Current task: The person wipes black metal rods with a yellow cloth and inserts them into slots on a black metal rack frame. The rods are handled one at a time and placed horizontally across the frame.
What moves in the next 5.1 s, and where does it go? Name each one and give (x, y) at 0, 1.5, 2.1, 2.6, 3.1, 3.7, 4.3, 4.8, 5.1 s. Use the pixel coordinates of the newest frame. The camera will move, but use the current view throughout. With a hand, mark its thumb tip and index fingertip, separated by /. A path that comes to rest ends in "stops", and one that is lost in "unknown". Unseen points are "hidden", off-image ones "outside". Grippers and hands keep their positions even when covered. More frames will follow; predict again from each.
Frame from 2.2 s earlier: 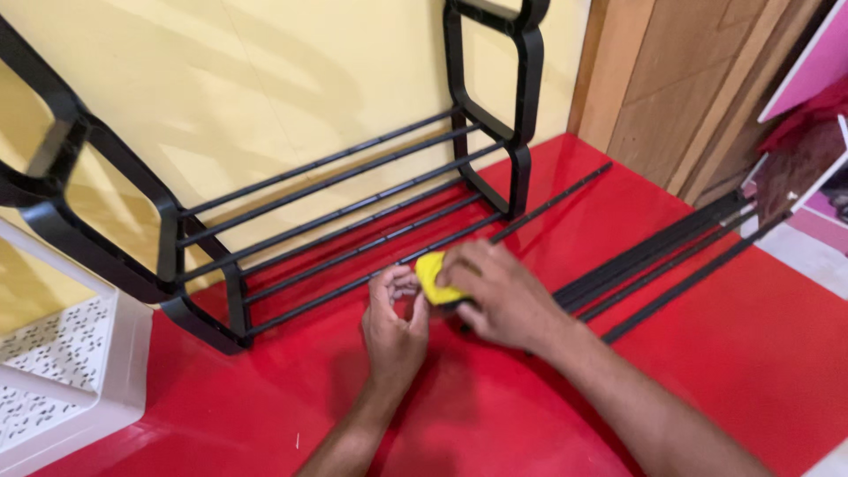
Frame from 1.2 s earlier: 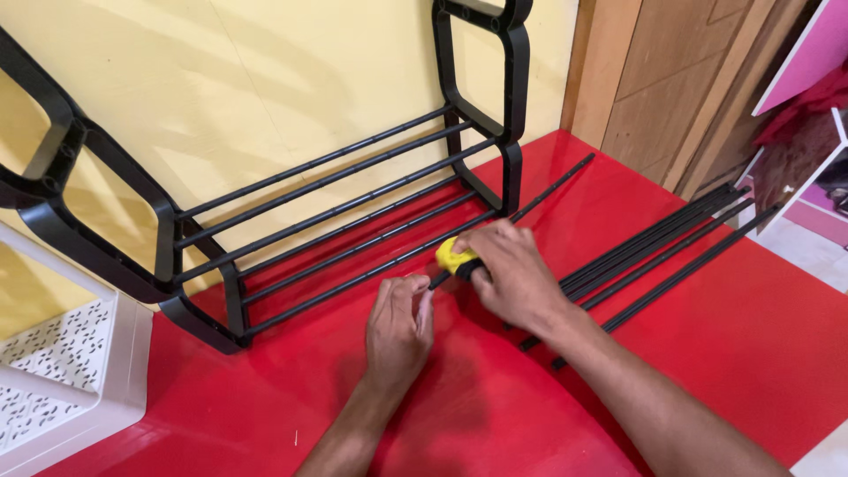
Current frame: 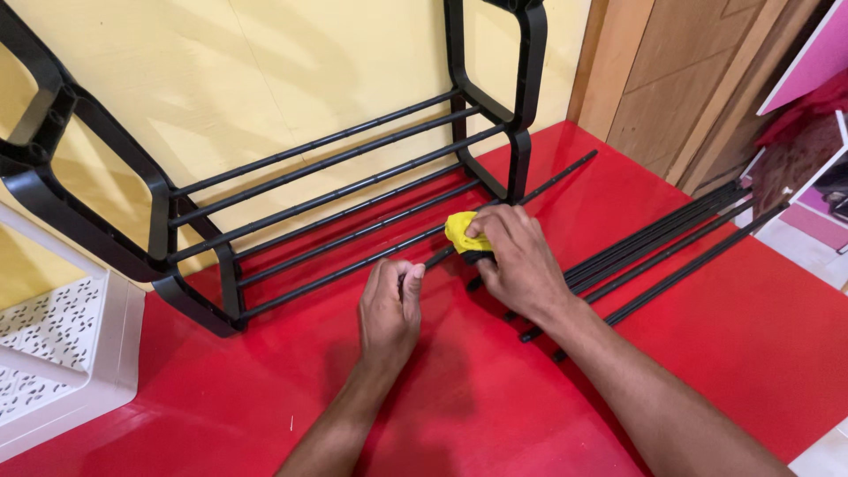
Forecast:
yellow and black cloth: (468, 235) (470, 245) (451, 250) (474, 231) (463, 238) (445, 256) (471, 242) (491, 224) (486, 230)
black metal rod: (498, 219) (512, 219) (515, 198) (508, 201) (501, 205) (508, 202) (467, 242) (439, 264) (436, 264)
left hand: (421, 269)/(409, 271) (428, 284)/(435, 276) (425, 284)/(415, 261) (430, 280)/(418, 264) (417, 278)/(407, 278) (410, 276)/(405, 278) (418, 281)/(408, 270) (424, 278)/(418, 260) (420, 277)/(414, 258)
right hand: (480, 264)/(469, 232) (488, 262)/(462, 229) (464, 265)/(444, 230) (483, 257)/(467, 212) (479, 256)/(453, 217) (458, 269)/(435, 235) (480, 248)/(461, 221) (497, 245)/(488, 203) (498, 243)/(486, 201)

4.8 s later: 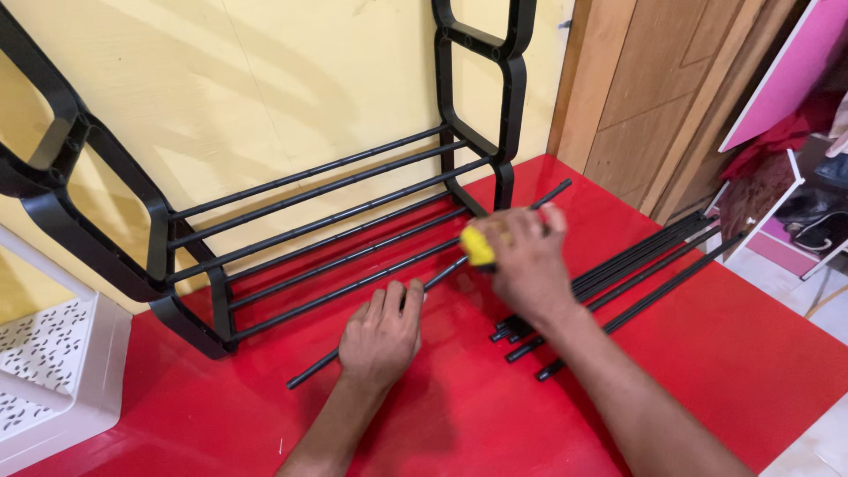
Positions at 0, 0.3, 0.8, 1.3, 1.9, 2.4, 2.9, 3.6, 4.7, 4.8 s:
yellow and black cloth: (478, 246) (473, 252) (454, 269) (452, 272) (466, 258) (480, 250) (512, 227) (461, 263) (465, 267) (477, 262)
black metal rod: (429, 285) (426, 285) (427, 285) (414, 291) stops
left hand: (415, 298)/(409, 281) (411, 298)/(406, 279) (418, 296)/(408, 284) (414, 301)/(409, 279) (410, 297)/(401, 287) (404, 297)/(398, 303) (404, 298)/(396, 304) (410, 297)/(402, 290) stops
right hand: (485, 267)/(475, 226) (485, 265)/(474, 225) (467, 283)/(445, 248) (469, 283)/(448, 253) (488, 263)/(461, 236) (490, 261)/(478, 229) (511, 244)/(514, 206) (476, 270)/(457, 239) (487, 277)/(460, 245) (484, 272)/(469, 240)

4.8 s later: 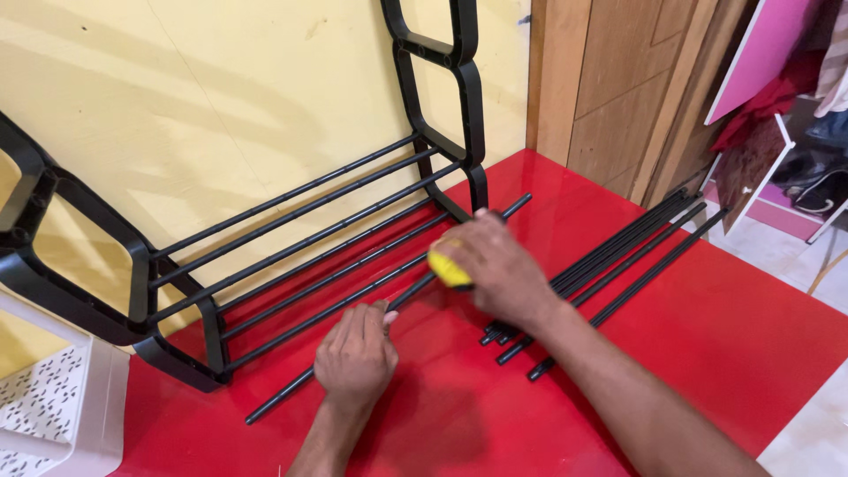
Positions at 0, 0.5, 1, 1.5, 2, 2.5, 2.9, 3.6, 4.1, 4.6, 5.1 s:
yellow and black cloth: (450, 268) (429, 282) (427, 281) (437, 265) (429, 283) (435, 277) (470, 256) (440, 266) (434, 269) stops
black metal rod: (388, 309) (387, 313) (386, 314) (440, 263) (431, 274) (433, 273) (435, 278) (444, 261) (436, 262) stops
left hand: (384, 313)/(379, 303) (386, 309)/(379, 305) (392, 307)/(385, 305) (386, 303)/(368, 310) (395, 305)/(378, 296) (397, 304)/(382, 294) (400, 306)/(386, 302) (345, 297)/(340, 282) (347, 305)/(353, 287) (356, 299)/(348, 287) (357, 295)/(349, 294)
right hand: (460, 276)/(439, 247) (441, 297)/(418, 264) (436, 293)/(418, 263) (447, 271)/(430, 244) (445, 286)/(423, 253) (441, 287)/(427, 252) (486, 270)/(460, 238) (452, 279)/(434, 244) (448, 281)/(428, 247) (448, 283)/(432, 239) (445, 287)/(425, 243)

